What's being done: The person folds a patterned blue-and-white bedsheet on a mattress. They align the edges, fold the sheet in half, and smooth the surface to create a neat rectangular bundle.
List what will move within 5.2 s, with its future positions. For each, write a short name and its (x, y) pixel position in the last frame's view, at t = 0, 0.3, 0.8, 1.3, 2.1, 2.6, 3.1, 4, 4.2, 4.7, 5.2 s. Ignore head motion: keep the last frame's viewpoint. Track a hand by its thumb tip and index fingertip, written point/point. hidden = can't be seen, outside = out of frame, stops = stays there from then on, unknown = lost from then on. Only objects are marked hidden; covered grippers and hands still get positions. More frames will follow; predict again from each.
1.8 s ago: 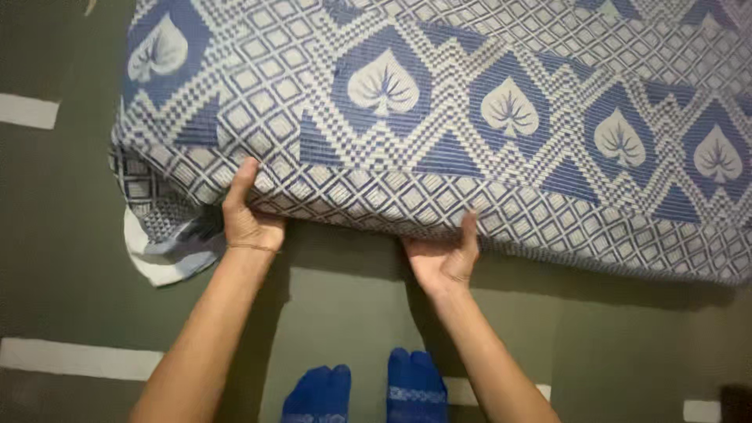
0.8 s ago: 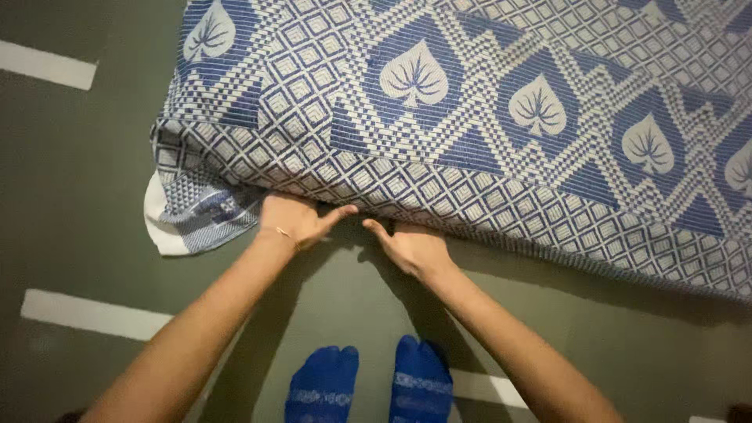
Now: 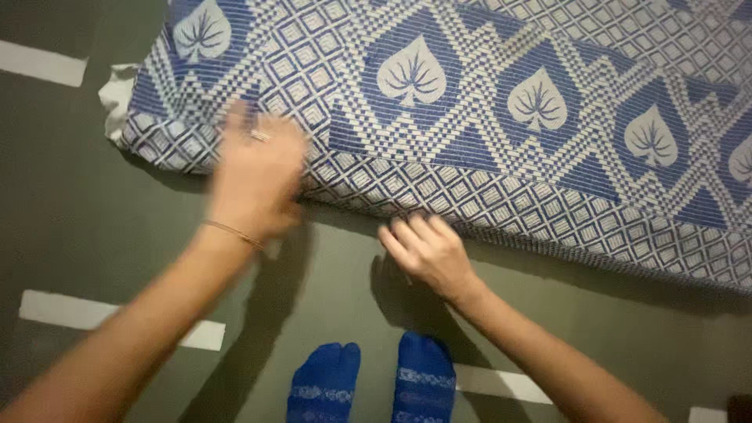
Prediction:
blue-and-white patterned bedsheet: (447, 112) (457, 110) (461, 105) (559, 59) (532, 8) outside outside outside outside outside outside
left hand: (280, 200)/(292, 148) (351, 179)/(385, 138) (351, 167)/(388, 137) (321, 213)/(382, 143) (291, 139)/(267, 41) (282, 114)/(272, 29) (223, 114)/(265, 63) outside outside (373, 16)/outside outside
right hand: (402, 236)/(390, 220) (402, 193)/(372, 167) (408, 188)/(373, 158) (382, 237)/(384, 158) (352, 179)/(365, 99) (354, 175)/(360, 103) (386, 49)/outside outside outside outside (279, 41)/(292, 43)

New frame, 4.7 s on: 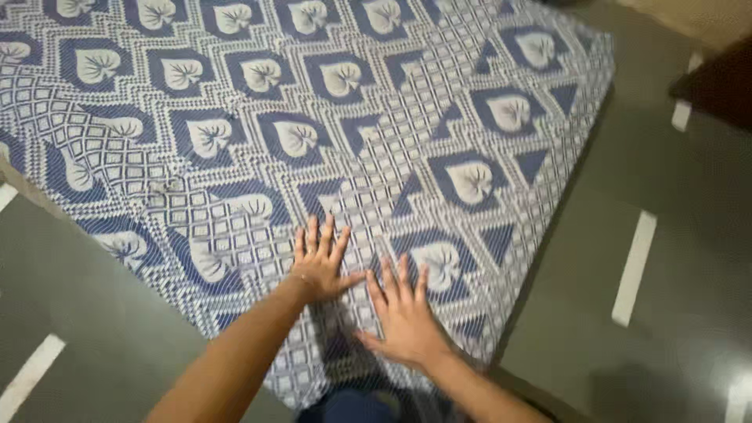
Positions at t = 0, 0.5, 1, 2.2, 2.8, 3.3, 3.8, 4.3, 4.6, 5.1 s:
blue-and-white patterned bedsheet: (329, 147) (341, 208) (384, 224) (329, 285) (324, 279) (327, 263) (329, 259) (329, 265) (330, 270) (342, 278)
left hand: (363, 271)/(346, 223) (293, 264)/(224, 262) (357, 294)/(352, 246) (313, 415)/(327, 399) outside/(325, 420) outside/(313, 422) outside/(322, 415) (308, 413)/(321, 403) outside/(343, 415) outside
right hand: (358, 323)/(371, 264) (384, 353)/(383, 342) (383, 350)/(400, 345) outside outside outside outside outside (391, 422)/(398, 422) outside

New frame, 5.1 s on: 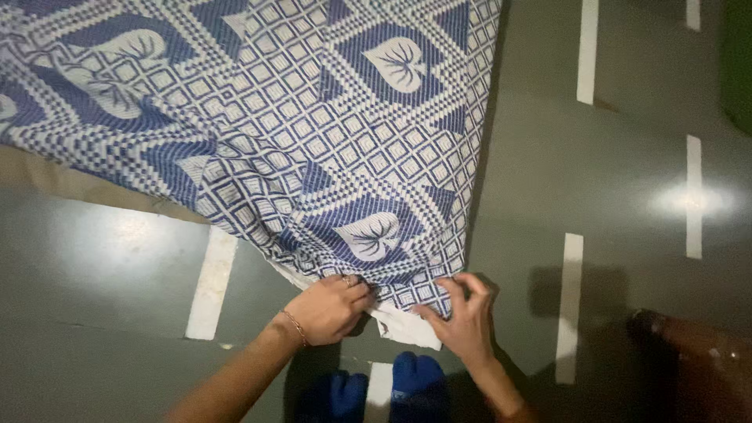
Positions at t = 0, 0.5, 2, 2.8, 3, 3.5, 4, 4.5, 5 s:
blue-and-white patterned bedsheet: (294, 118) (295, 135) (279, 140) (285, 141) (285, 146) (282, 143) (278, 141) (272, 122) (226, 87)
left hand: (355, 319)/(373, 297) (366, 330)/(372, 317) (389, 252)/(423, 233) (402, 234)/(432, 217) (399, 236)/(428, 217) (393, 241)/(433, 232) (401, 251)/(426, 206) (333, 251)/(357, 202) (246, 258)/(290, 221)
right hand: (414, 314)/(442, 282) (384, 347)/(386, 334) (415, 254)/(418, 231) (396, 287)/(390, 263) (406, 286)/(400, 264) (408, 227)/(408, 196) (470, 194)/(490, 165) (370, 222)/(378, 178) (307, 238)/(308, 189)

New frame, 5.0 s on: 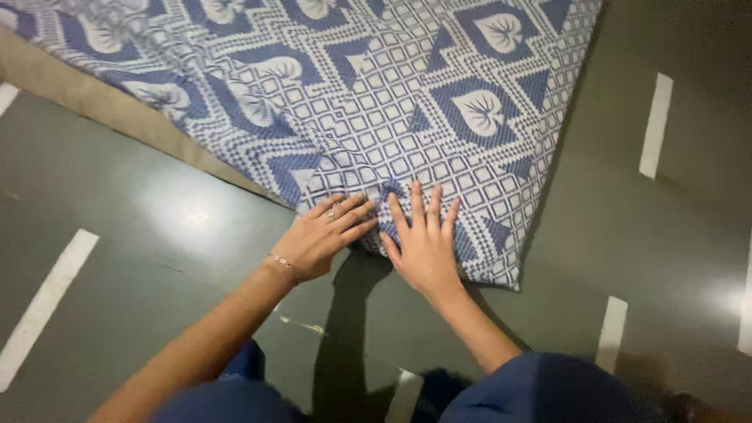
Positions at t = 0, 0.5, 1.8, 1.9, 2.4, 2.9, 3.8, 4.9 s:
blue-and-white patterned bedsheet: (353, 106) (301, 68) (243, 24) (244, 34) (270, 66) (269, 80) (264, 91) (249, 88)
left hand: (332, 244)/(375, 219) (238, 228)/(243, 196) (213, 178)/(220, 178) (188, 183)/(197, 179) (164, 189)/(168, 198) (187, 208)/(196, 214) (178, 221)/(194, 224) (258, 166)/(277, 145)
right hand: (384, 237)/(395, 196) (342, 247)/(322, 213) (250, 204)/(239, 170) (253, 205)/(244, 177) (248, 238)/(229, 182) (258, 243)/(245, 195) (304, 263)/(306, 252) (351, 206)/(323, 181)

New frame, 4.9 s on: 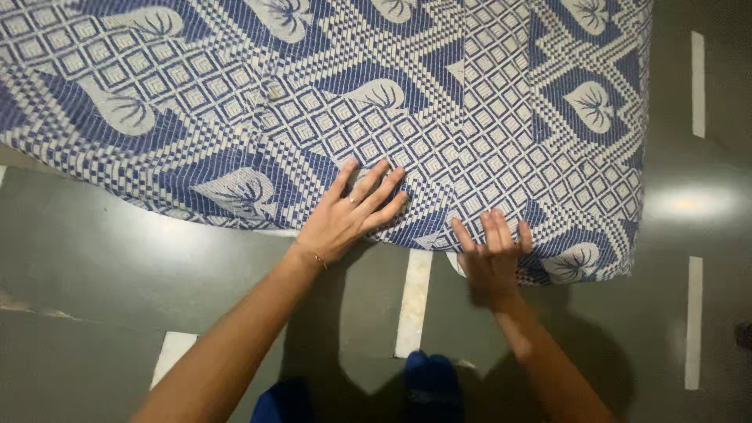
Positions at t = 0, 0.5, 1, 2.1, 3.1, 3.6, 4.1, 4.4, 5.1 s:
blue-and-white patterned bedsheet: (341, 123) (361, 135) (361, 137) (360, 127) (352, 122) (357, 128) (351, 128) (352, 133) (355, 122)
left hand: (375, 217)/(403, 191) (352, 253)/(396, 262) (359, 254)/(355, 240) (386, 227)/(387, 220) (377, 206)/(379, 200) (369, 208)/(348, 178) (319, 199)/(307, 180) (312, 209)/(305, 182) (263, 233)/(276, 217)
right hand: (477, 236)/(457, 220) (440, 286)/(438, 267) (437, 271)/(443, 256) (484, 233)/(464, 213) (499, 248)/(495, 233) (529, 226)/(509, 204) (502, 248)/(489, 243) (425, 266)/(410, 255) (339, 191)/(346, 139)

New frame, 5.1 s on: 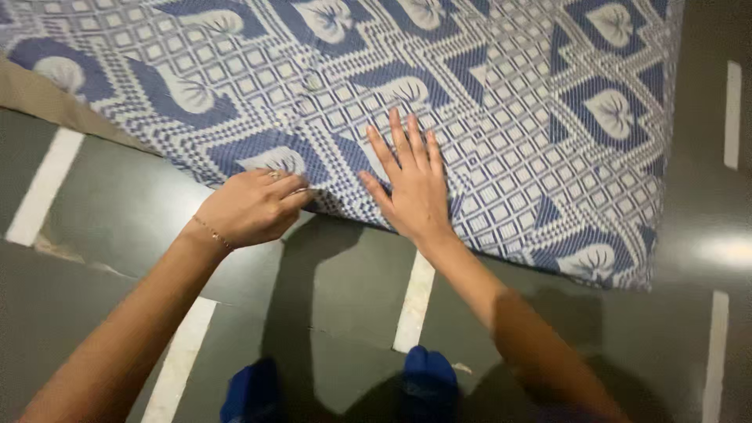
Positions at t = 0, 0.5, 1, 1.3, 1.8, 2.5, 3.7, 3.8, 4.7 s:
blue-and-white patterned bedsheet: (382, 118) (383, 79) (332, 65) (296, 31) (279, 7) outside outside outside outside
left hand: (295, 209)/(308, 196) (268, 206)/(291, 155) (189, 215)/(223, 157) (255, 140)/(274, 93) (251, 133)/(258, 85) (248, 142)/(251, 92) (201, 163)/(228, 104) (172, 168)/(208, 114) (128, 135)/(159, 105)
right hand: (363, 177)/(372, 131) (364, 176)/(371, 134) (359, 180)/(366, 138) (356, 182)/(361, 136) (353, 179)/(360, 139) (361, 179)/(368, 135) (330, 158)/(358, 130) stops

